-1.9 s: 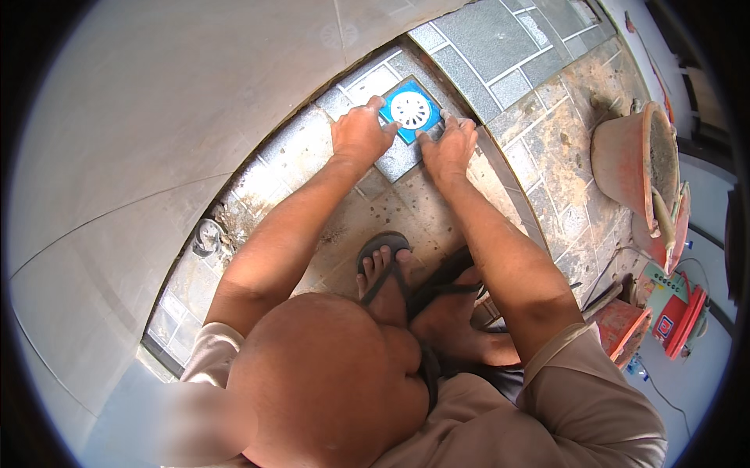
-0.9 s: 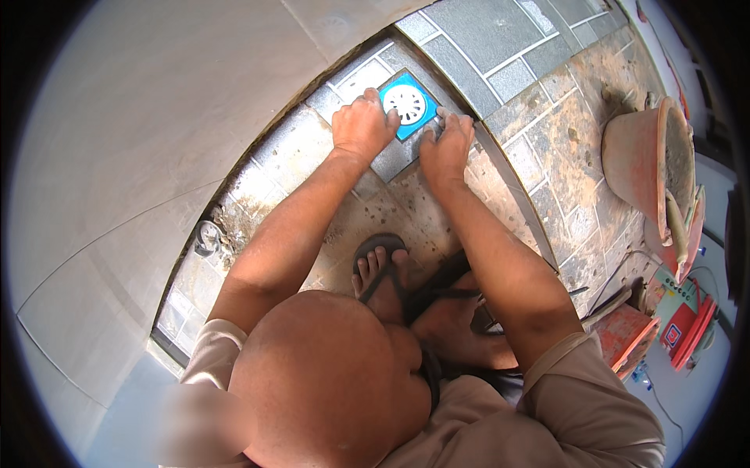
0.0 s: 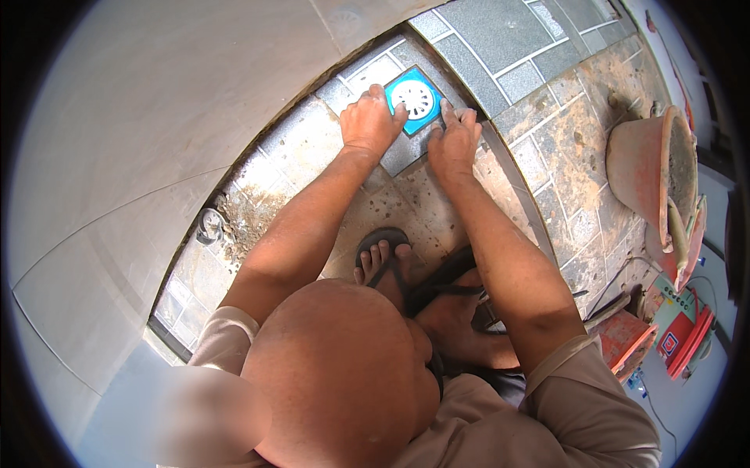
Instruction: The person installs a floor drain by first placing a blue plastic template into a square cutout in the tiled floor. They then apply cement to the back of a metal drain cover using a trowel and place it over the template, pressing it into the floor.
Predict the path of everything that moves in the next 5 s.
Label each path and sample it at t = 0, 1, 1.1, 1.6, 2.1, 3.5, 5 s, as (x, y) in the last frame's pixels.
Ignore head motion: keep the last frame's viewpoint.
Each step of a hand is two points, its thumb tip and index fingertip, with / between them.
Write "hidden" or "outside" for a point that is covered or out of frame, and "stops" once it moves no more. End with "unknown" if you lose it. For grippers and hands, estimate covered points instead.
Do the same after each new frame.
left hand: (401, 106)/(377, 101) (393, 107)/(380, 97) (393, 108)/(382, 94) (396, 114)/(384, 99) (382, 103)/(382, 94) (400, 120)/(393, 97) (399, 100)/(390, 90)

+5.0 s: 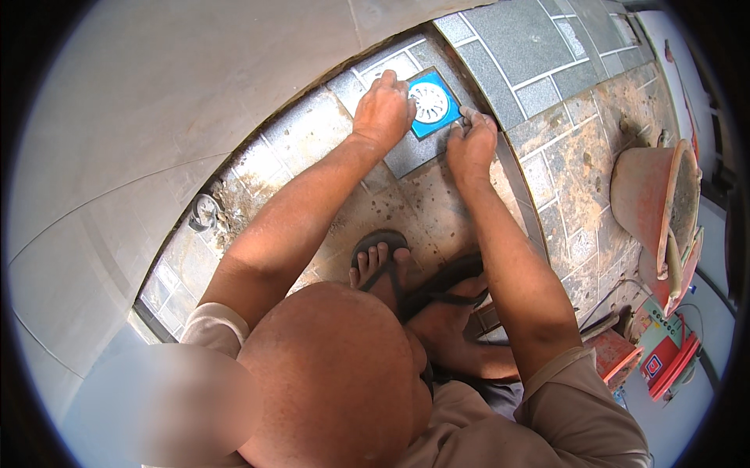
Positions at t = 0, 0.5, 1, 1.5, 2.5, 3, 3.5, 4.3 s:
square metal floor drain with blue film: (429, 103) (427, 102) (428, 103) (429, 102) (430, 103) (430, 100) (412, 207) (388, 227)
left hand: (412, 101)/(404, 89) (411, 102)/(401, 93) (410, 102)/(397, 93) (411, 102)/(398, 94) (399, 100)/(400, 91) (405, 90)/(397, 75) (408, 182)/(406, 160) (392, 205)/(404, 181)
right hand: (460, 128)/(462, 113) (456, 126)/(461, 109) (457, 132)/(459, 111) (457, 130)/(459, 110) (456, 126)/(463, 113) (450, 116)/(463, 104) (419, 248)/(420, 232) (676, 244)/(677, 239)

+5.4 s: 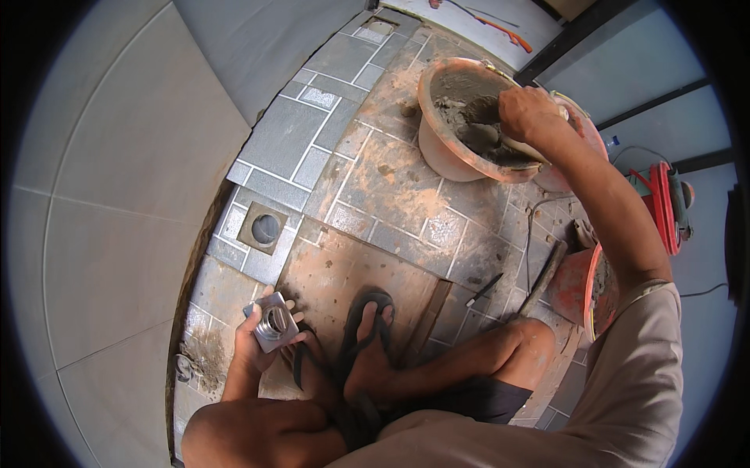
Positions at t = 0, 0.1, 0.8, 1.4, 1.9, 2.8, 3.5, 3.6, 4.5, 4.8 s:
square metal floor drain with blue film: (273, 322) (273, 322) (273, 327) (279, 319) (272, 303) (317, 339) (397, 387) (401, 390) (411, 404) (407, 391)
wooden-handled cement trowel: (486, 111) (482, 112) (464, 119) (481, 105) (502, 111) (465, 260) (502, 291) (505, 292) (525, 310) (543, 283)
left hand: (252, 305)/(273, 291) (252, 305)/(273, 293) (252, 309)/(276, 298) (262, 301)/(281, 291) (235, 283)/(280, 273) (251, 264)/(364, 287) (369, 350)/(446, 330) (369, 354)/(450, 336) (372, 379)/(449, 355) (341, 362)/(448, 345)
right hand: (510, 115)/(510, 115) (508, 115)/(508, 115) (491, 111)/(495, 109) (492, 117)/(501, 117) (533, 129)/(536, 142) (480, 330)/(491, 310) (509, 331)/(529, 319) (512, 331)/(530, 319) (540, 337)/(558, 331) (522, 343)/(541, 328)

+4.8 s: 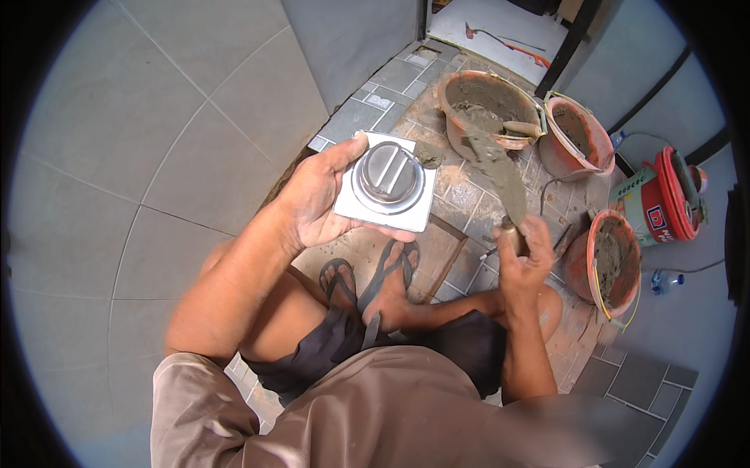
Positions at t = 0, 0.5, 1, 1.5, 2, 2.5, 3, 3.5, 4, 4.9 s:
square metal floor drain with blue film: (387, 180) (395, 163) (384, 155) (387, 145) (379, 140) (377, 144) (320, 125) (320, 118) (325, 114) (372, 102)
wooden-handled cement trowel: (502, 178) (466, 188) (457, 191) (456, 178) (447, 183) (454, 178) (494, 117) (478, 114) (480, 115) (492, 105)
left hand: (355, 132)/(408, 154) (356, 124)/(414, 139) (345, 118)/(399, 128) (344, 117)/(394, 121) (338, 117)/(385, 116) (335, 117)/(382, 118) (271, 103)/(318, 98) (286, 96)/(314, 92) (291, 96)/(319, 90) (332, 91)/(363, 90)
right hand: (497, 233)/(510, 219) (443, 244)/(453, 228) (446, 245)/(458, 231) (430, 241)/(441, 225) (427, 246)/(439, 235) (450, 225)/(463, 211) (531, 123)/(534, 120) (487, 101)/(489, 100) (484, 102)/(484, 103) (512, 128)/(512, 135)

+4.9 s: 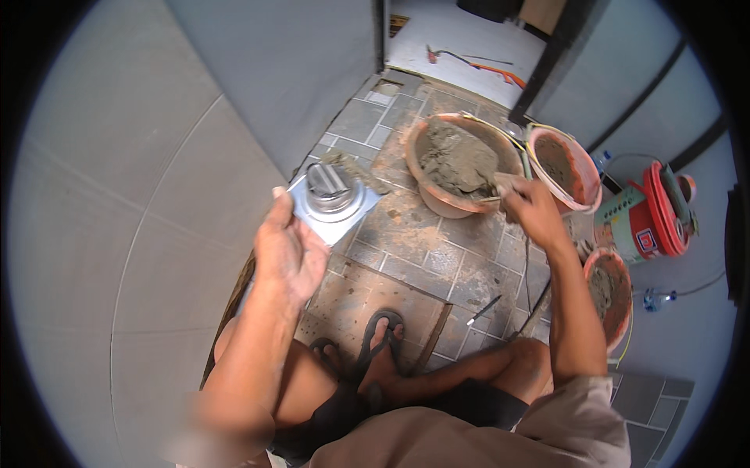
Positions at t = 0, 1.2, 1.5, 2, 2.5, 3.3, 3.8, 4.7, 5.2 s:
square metal floor drain with blue film: (333, 197) (357, 194) (340, 184) (336, 188) (335, 185) (300, 180) (288, 198) (316, 196) (341, 203)
wooden-handled cement trowel: (473, 166) (463, 223) (476, 229) (422, 234) (420, 228) (479, 159) (460, 175) (476, 164) (462, 219)
left hand: (283, 189)/(320, 181) (302, 194)/(331, 185) (287, 192)/(318, 181) (284, 195)/(316, 183) (286, 194)/(316, 179) (262, 205)/(281, 179) (269, 240)/(275, 193) (295, 233)/(305, 184) (298, 221)/(329, 177)
right hand: (499, 195)/(498, 199) (489, 273)/(498, 255) (470, 285)/(482, 268) (429, 288)/(442, 274) (421, 286)/(435, 271) (496, 220)/(504, 216) (457, 150)/(460, 150) (511, 189)/(508, 201) (465, 284)/(476, 272)

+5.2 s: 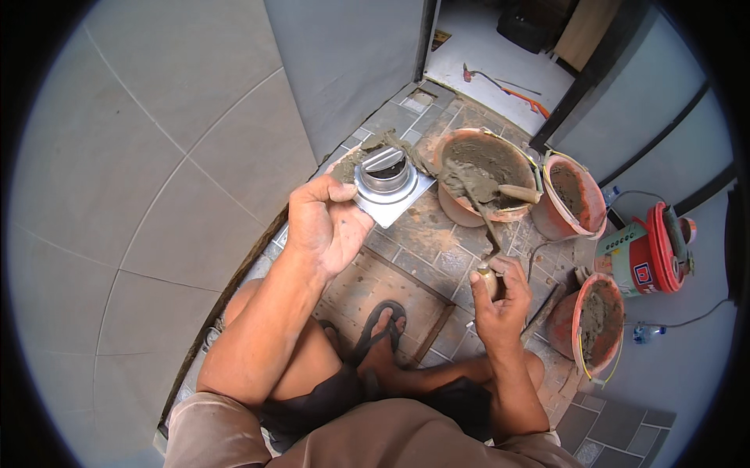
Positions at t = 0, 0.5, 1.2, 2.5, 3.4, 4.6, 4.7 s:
square metal floor drain with blue film: (386, 179) (385, 180) (383, 177) (335, 162) (313, 160) (386, 170) (385, 170)
wooden-handled cement trowel: (482, 216) (471, 224) (445, 221) (500, 207) (470, 184) (477, 223) (472, 224)
left hand: (347, 185)/(377, 155) (324, 157)/(372, 146) (322, 154)/(373, 139) (269, 153)/(325, 135) (253, 166)/(289, 150) (326, 141)/(383, 138) (326, 142)/(382, 138)
right hand: (477, 275)/(488, 265) (479, 281)/(489, 265) (424, 284)/(438, 276) (495, 260)/(502, 255) (483, 180)/(483, 182) (470, 292)/(472, 283) (464, 292)/(469, 282)

